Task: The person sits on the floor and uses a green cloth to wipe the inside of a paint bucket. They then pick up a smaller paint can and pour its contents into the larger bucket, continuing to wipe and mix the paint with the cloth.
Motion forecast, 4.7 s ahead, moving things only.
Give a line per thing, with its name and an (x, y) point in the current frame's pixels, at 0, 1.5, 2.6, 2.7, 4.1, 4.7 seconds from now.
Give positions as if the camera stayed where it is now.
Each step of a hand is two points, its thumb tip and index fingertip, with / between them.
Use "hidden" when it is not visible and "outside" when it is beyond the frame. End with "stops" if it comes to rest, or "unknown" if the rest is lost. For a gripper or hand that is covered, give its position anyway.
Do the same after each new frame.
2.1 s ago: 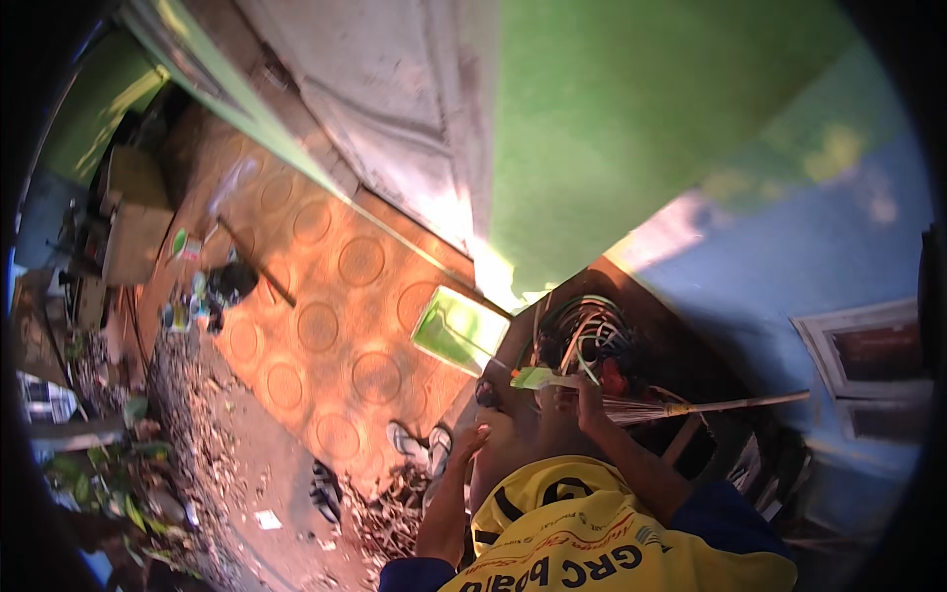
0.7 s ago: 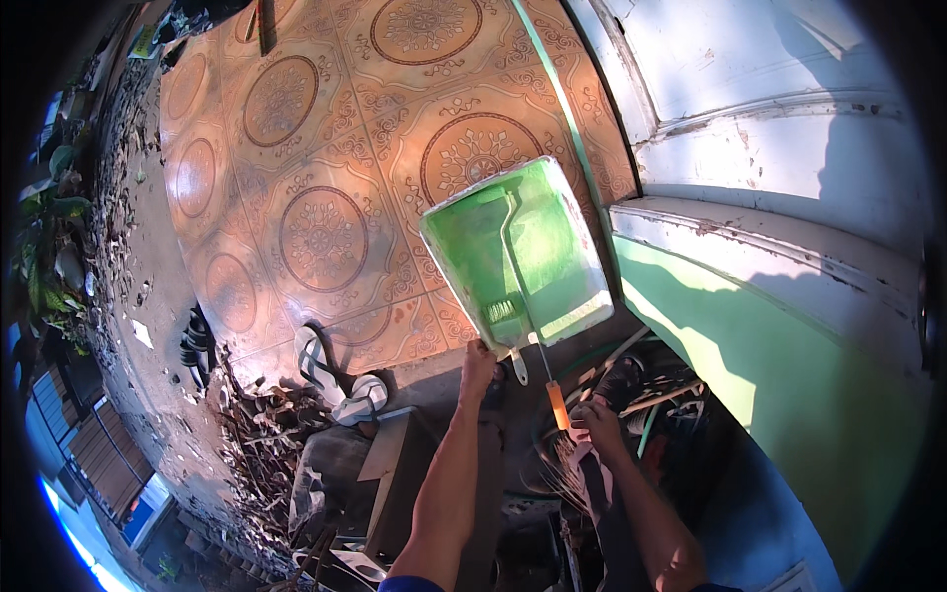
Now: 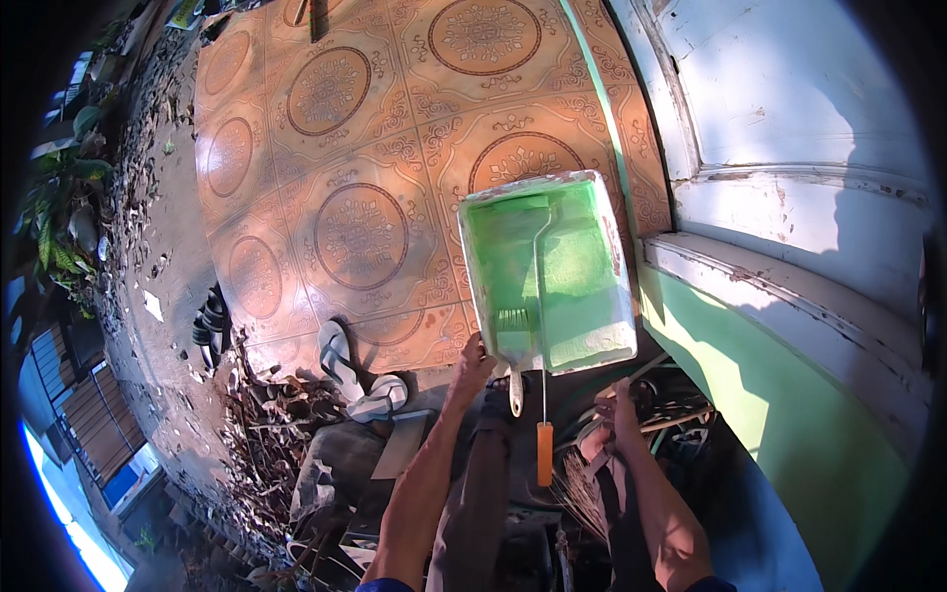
white paint tray with green paint: (546, 274) hidden hidden hidden outside outside
paint roller with orange handle: (543, 333) outside hidden hidden outside outside
left hand: (495, 360)/(492, 337) outside unknown
right hand: (618, 385)/(609, 386) outside/(619, 38) unknown

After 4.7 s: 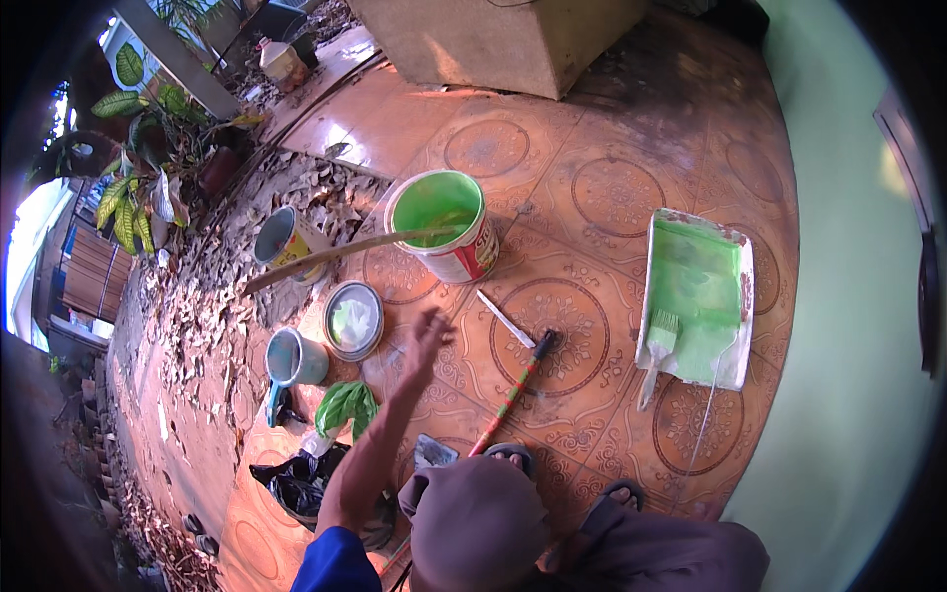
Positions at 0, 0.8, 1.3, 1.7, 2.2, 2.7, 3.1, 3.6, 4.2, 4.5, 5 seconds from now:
white and red bucket of green paint: (442, 225) (518, 230) (565, 235) stops
green paint-soaked plastic bag: (343, 410) (343, 410) (343, 410) (343, 410) (348, 418) (348, 416) (327, 399) (407, 354) (599, 318) (617, 311) (680, 305)
red and green pole with white tip: (506, 407) (506, 407) (506, 407) (506, 407) (506, 407) (506, 407) (506, 407) (506, 407) (510, 421) (496, 420) (483, 391)
left hand: (443, 312)/(442, 308) (490, 238)/(494, 236) (406, 319)/(412, 317) (319, 372)/(322, 366) (340, 425)/(322, 417) (327, 401)/(328, 396) (302, 394)/(312, 391) (376, 320)/(369, 327) (495, 432)/(486, 419) (490, 437)/(478, 432) (481, 273)/(463, 260)
right hand: (701, 504)/(714, 491) (554, 448)/(551, 433) (545, 418)/(539, 417) (534, 421)/(529, 422) (531, 420)/(528, 420) (531, 421)/(529, 420) (500, 425)/(493, 417) (419, 355)/(421, 320) (611, 336)/(611, 334) (634, 329)/(632, 330) (692, 328)/(691, 331)

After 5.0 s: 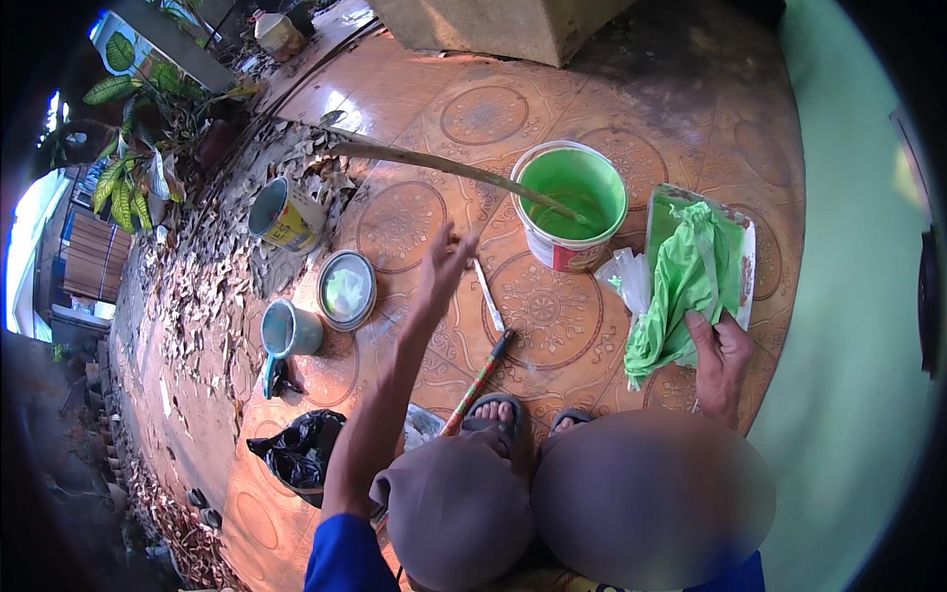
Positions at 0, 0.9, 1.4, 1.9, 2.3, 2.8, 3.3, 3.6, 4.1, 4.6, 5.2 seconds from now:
wooden stirring stick: (463, 170) (480, 80) (470, 81) (461, 73) stops
green paint-soaked plastic bag: (681, 289) (673, 331) (661, 328) (667, 255) (620, 249) (603, 245) (592, 212) (595, 196) (598, 190) (607, 193) (618, 192)
left hand: (476, 242)/(460, 227) (531, 133)/(515, 124) (520, 163)/(493, 137) (613, 397)/(635, 302) (633, 339)/(638, 315) (603, 230)/(630, 237) (586, 204)/(618, 222) (600, 228)/(616, 243) (626, 265)/(635, 268) (586, 156)/(584, 132) (597, 135)/(597, 136)
right hand: (691, 315)/(690, 318) (683, 358)/(681, 360) (675, 351)/(672, 354) (674, 282)/(667, 271) (635, 227)/(635, 234) (619, 183)/(630, 206) (618, 196)/(636, 194) (617, 146)/(635, 152) (618, 141)/(626, 152) (637, 153)/(637, 153) (645, 178)/(653, 161)

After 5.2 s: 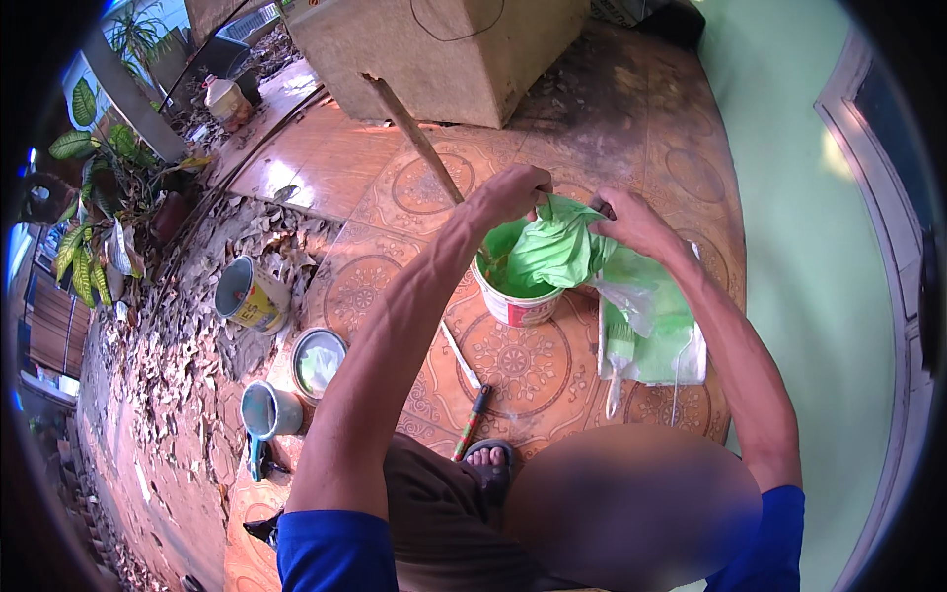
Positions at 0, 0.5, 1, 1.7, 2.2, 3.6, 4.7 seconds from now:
green paint-soaked plastic bag: (565, 249) (551, 249) (554, 257) (556, 294) (546, 300) (548, 274) (551, 274)
left hand: (539, 197)/(539, 198) (516, 193)/(515, 196) (528, 205)/(528, 209) (523, 300)/(531, 292) (513, 322)/(521, 310) (516, 228)/(515, 227) (532, 234)/(524, 218)
right hand: (587, 229)/(591, 212) (592, 237)/(601, 235) (600, 257)/(613, 260) (625, 298)/(617, 266) (598, 332)/(596, 298) (604, 276)/(605, 269) (567, 254)/(570, 247)

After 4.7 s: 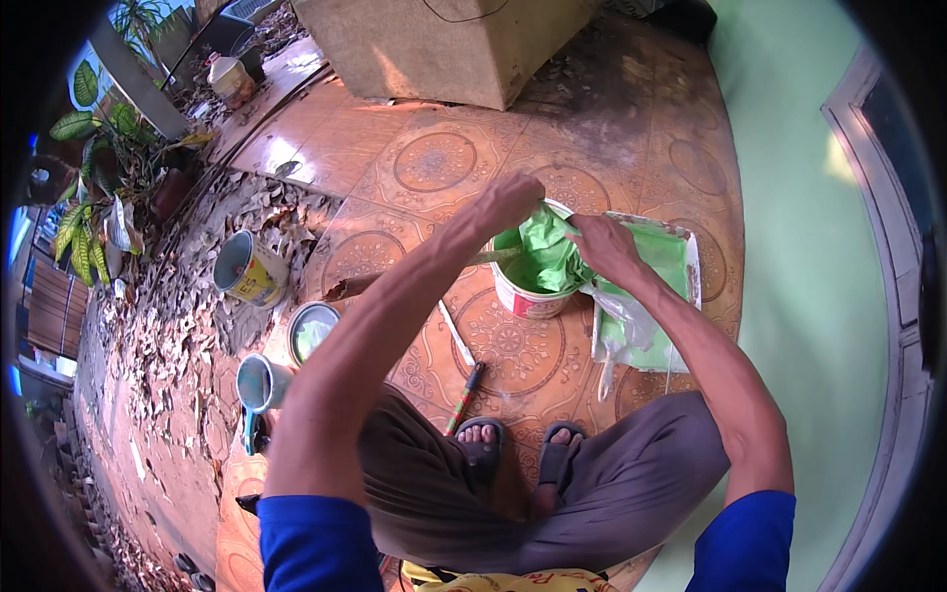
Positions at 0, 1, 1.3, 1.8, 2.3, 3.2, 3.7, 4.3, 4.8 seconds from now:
wooden stirring stick: (422, 271) (388, 179) (371, 242) (463, 377) (543, 363) (557, 344) stops
green paint-soaked plastic bag: (558, 255) (571, 246) (588, 247) (582, 234) (581, 233) (581, 239) (578, 239) (568, 246) (567, 246)
left hand: (541, 214)/(533, 198) (395, 186)/(405, 188) (294, 246)/(314, 224) (346, 407)/(358, 382) (498, 406)/(499, 383) (559, 353)/(570, 336) (554, 208)/(559, 197) (545, 214)/(545, 207) (543, 220)/(538, 211)
right hand: (574, 235)/(577, 229) (585, 228)/(594, 230) (590, 225)/(598, 225) (582, 205)/(586, 201) (585, 207)/(588, 200) (584, 215)/(583, 208) (581, 215)/(577, 205) (612, 242)/(617, 227) (604, 243)/(610, 238)

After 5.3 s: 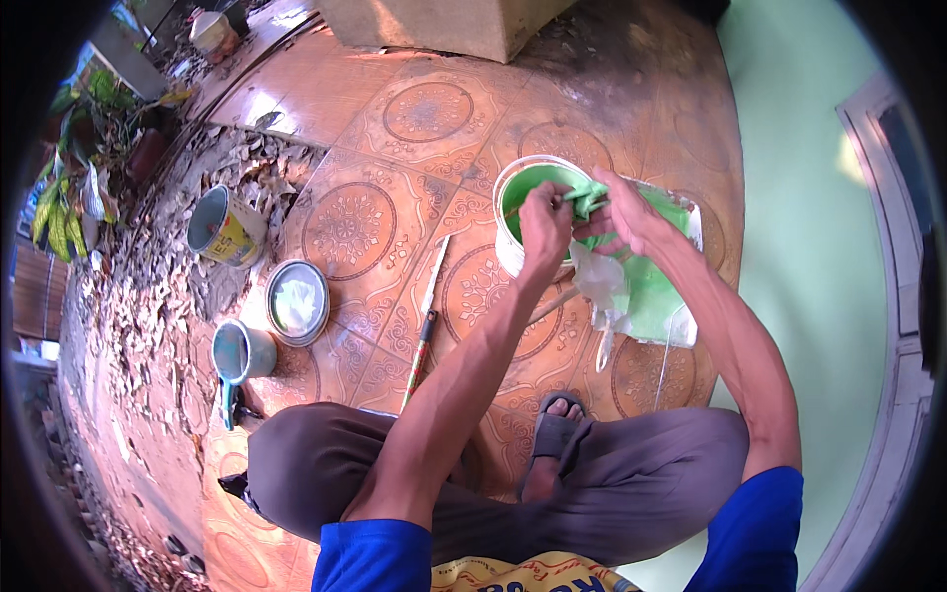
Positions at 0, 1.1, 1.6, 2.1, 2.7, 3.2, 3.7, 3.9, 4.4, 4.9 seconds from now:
white and red bucket of green paint: (534, 215) (542, 222) (547, 220) (543, 223) (550, 224) (552, 226) stops
green paint-soaked plastic bag: (587, 215) (580, 218) (590, 216) (587, 221) (598, 235) (595, 246) (590, 244) (596, 245) (594, 237) (593, 235)
left hand: (566, 204)/(566, 196) (582, 207)/(614, 206) (593, 220)/(613, 219) (608, 236)/(618, 232) (634, 270)/(634, 257) (616, 263)/(621, 271) (625, 300)/(622, 286) (619, 290)/(623, 292) (620, 265)/(626, 262) (621, 253)/(626, 251)
right hand: (592, 180)/(576, 206) (607, 199)/(618, 200) (614, 186)/(614, 179) (624, 205)/(612, 193) (620, 206)/(631, 209) (622, 227)/(633, 230) (610, 223)/(620, 220) (618, 225)/(626, 221) (610, 217)/(626, 211) (603, 226)/(619, 219)

